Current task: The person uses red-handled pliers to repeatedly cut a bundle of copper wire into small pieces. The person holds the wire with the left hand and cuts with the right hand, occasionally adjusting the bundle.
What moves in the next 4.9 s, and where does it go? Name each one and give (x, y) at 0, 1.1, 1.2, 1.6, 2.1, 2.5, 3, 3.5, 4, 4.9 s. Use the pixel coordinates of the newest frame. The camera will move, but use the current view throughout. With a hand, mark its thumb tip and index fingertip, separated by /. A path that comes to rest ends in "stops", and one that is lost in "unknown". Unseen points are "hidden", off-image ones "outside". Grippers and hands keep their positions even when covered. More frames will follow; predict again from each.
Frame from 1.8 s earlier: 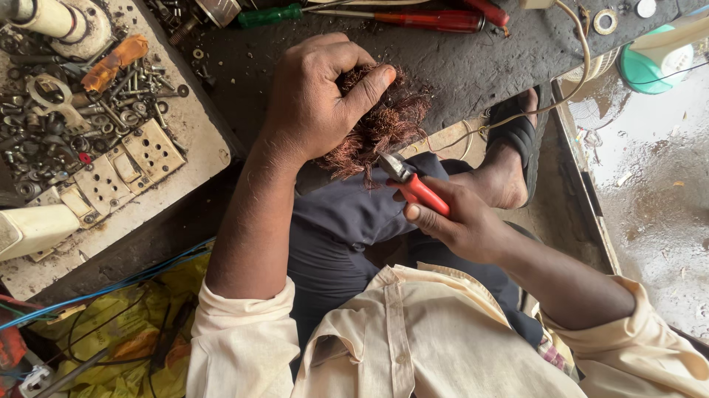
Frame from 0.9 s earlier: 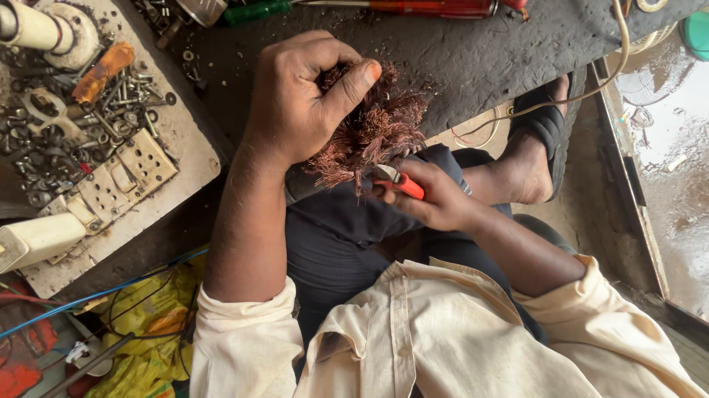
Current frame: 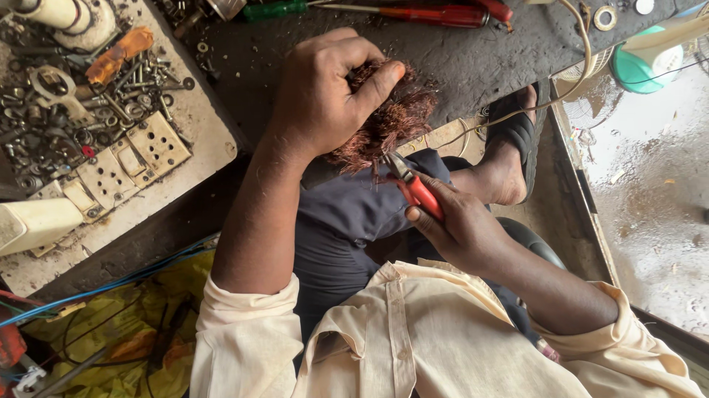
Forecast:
red-handled cutting pliers: (412, 185) (419, 179) (421, 179) (417, 180) (413, 180) (401, 184) (428, 195) (408, 189) (408, 182) (416, 185)
right hand: (408, 215)/(411, 179) (414, 209)/(417, 179) (420, 212)/(420, 189) (414, 210)/(409, 189) (409, 208)/(407, 189) (397, 204)/(394, 187) (423, 217)/(422, 206) (402, 211)/(396, 178) (402, 205)/(400, 182) (417, 213)/(419, 191)

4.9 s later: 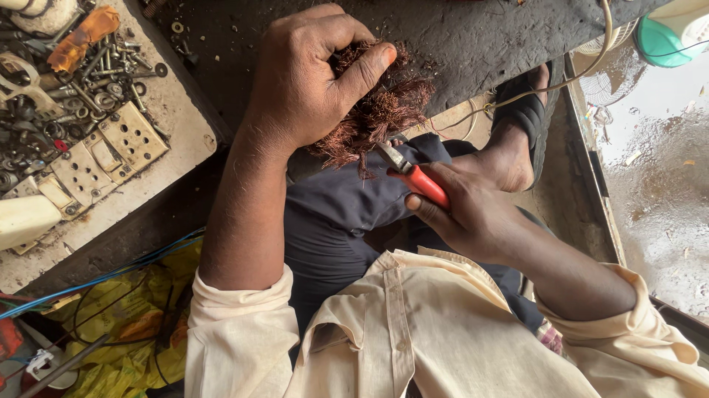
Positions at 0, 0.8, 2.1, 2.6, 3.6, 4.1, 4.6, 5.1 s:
red-handled cutting pliers: (411, 175) (395, 168) (390, 177) (398, 174) (401, 199) (428, 180) (420, 169) (432, 160)
right hand: (412, 205)/(414, 181) (390, 167)/(404, 136) (405, 203)/(369, 180) (377, 186)/(376, 172) (392, 210)/(388, 175) (421, 193)/(443, 149) (408, 182)/(428, 139) (421, 182)/(411, 151)

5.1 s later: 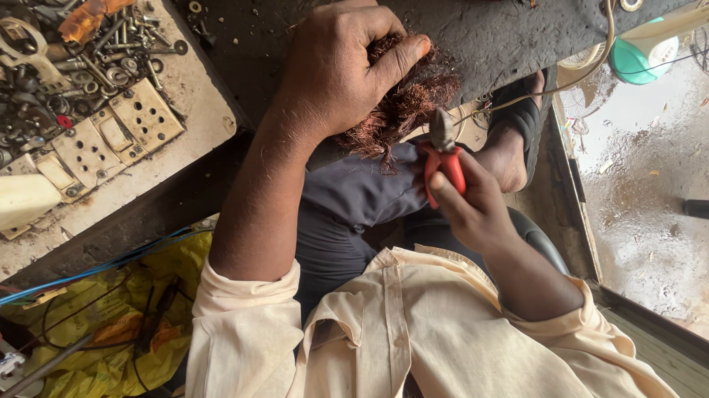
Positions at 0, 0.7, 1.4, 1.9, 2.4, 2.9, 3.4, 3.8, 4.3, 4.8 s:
red-handled cutting pliers: (443, 156) (471, 237) (428, 176) (428, 175) (431, 172) (423, 175) (414, 144) (414, 156) stops
bundle of copper wire: (399, 97) (398, 100) (401, 98) (398, 99) (399, 100) (397, 101) (390, 81) (397, 85) (399, 88) (400, 91)
left hand: (428, 44)/(396, 46) (419, 45)/(395, 44) (423, 48)/(397, 46) (421, 48)/(393, 46) (420, 51)/(392, 51) (419, 49)/(406, 45) (410, 17)/(382, 28) (424, 28)/(400, 33) unknown
right hand: (432, 177)/(421, 147) (456, 255)/(450, 229) (430, 220)/(418, 181) (434, 215)/(426, 185) (422, 206)/(421, 164) (408, 198)/(407, 171) (405, 171)/(405, 146) (406, 185)/(408, 160) (408, 177)/(404, 155) (407, 171)/(410, 161)

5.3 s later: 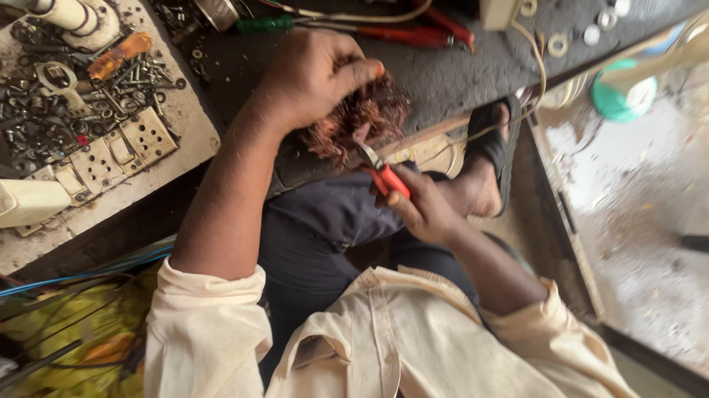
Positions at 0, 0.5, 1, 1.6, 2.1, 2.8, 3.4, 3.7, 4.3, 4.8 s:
red-handled cutting pliers: (381, 172) (386, 186) (393, 193) (407, 187) (394, 217) (406, 192) (413, 192) (414, 191) (412, 192) (403, 194)
bundle of copper wire: (359, 115) (356, 130) (357, 135) (365, 134) (362, 129) (373, 131) (375, 135) (375, 136) (374, 135) (369, 134)
left hand: (381, 69)/(359, 71) (386, 86)/(366, 83) (384, 84)/(370, 88) (388, 96)/(370, 91) (384, 89)/(367, 84) (396, 90)/(374, 84) (397, 90)/(371, 90) stops
right hand: (390, 202)/(377, 183) (372, 209)/(374, 196) (381, 208)/(374, 190) (397, 209)/(390, 191) (385, 235)/(378, 213) (402, 213)/(404, 211) (408, 214)/(410, 206) (411, 211)/(412, 202) (404, 206)/(409, 212) (384, 212)/(383, 207)

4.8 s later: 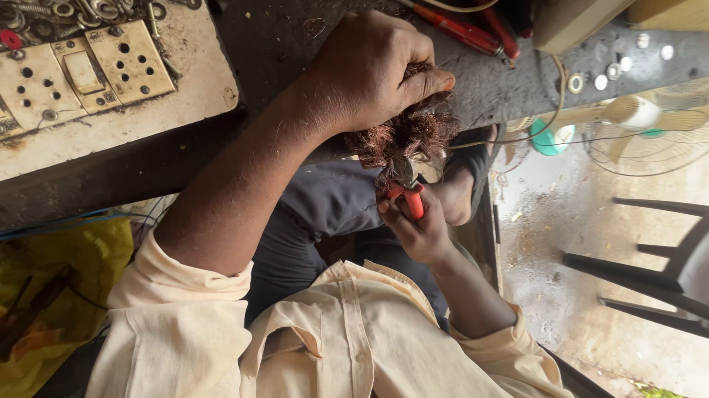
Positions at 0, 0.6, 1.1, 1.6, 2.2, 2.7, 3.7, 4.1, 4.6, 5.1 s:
red-handled cutting pliers: (408, 191) (400, 212) (385, 220) (408, 192) (416, 185) (411, 211) (413, 191) (415, 190) (406, 192) (380, 195)
right hand: (383, 206)/(383, 200) (381, 220)/(382, 192) (380, 236)/(377, 212) (397, 209)/(390, 188) (420, 204)/(399, 182) (405, 234)/(396, 202) (404, 216)/(405, 205) (407, 214)/(408, 199) (389, 219)/(387, 209) (374, 212)/(368, 204)

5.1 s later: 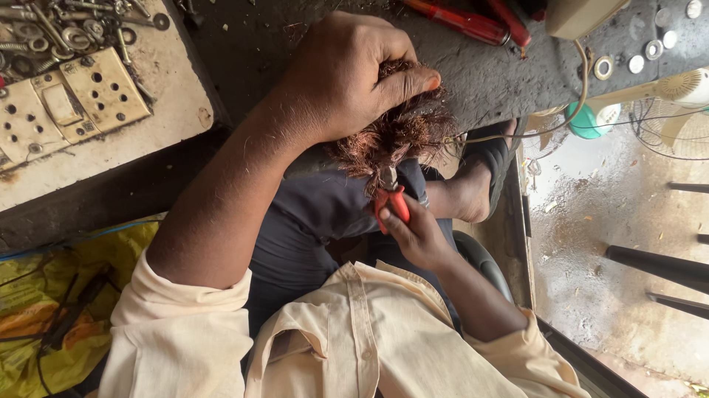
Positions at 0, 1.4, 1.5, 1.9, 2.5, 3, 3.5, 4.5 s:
red-handled cutting pliers: (389, 196) (411, 195) (411, 194) (415, 195) (407, 196) (396, 198) (383, 184) (384, 179)
bundle of copper wire: (395, 123) (395, 123) (394, 123) (395, 122) (394, 126) (388, 127) (379, 112) (382, 107)
left hand: (436, 81)/(404, 72) (436, 81)/(403, 72) (436, 80)/(403, 70) (435, 79)/(403, 69) (430, 85)/(404, 76) (430, 81)/(403, 77) (421, 73)/(401, 64) (423, 57)/(396, 65)
right hand: (383, 213)/(378, 205) (399, 220)/(402, 210) (401, 220)/(402, 210) (412, 220)/(413, 232) (393, 227)/(386, 216) (379, 218)/(374, 202) (369, 206)/(366, 191) (374, 204)/(369, 186)

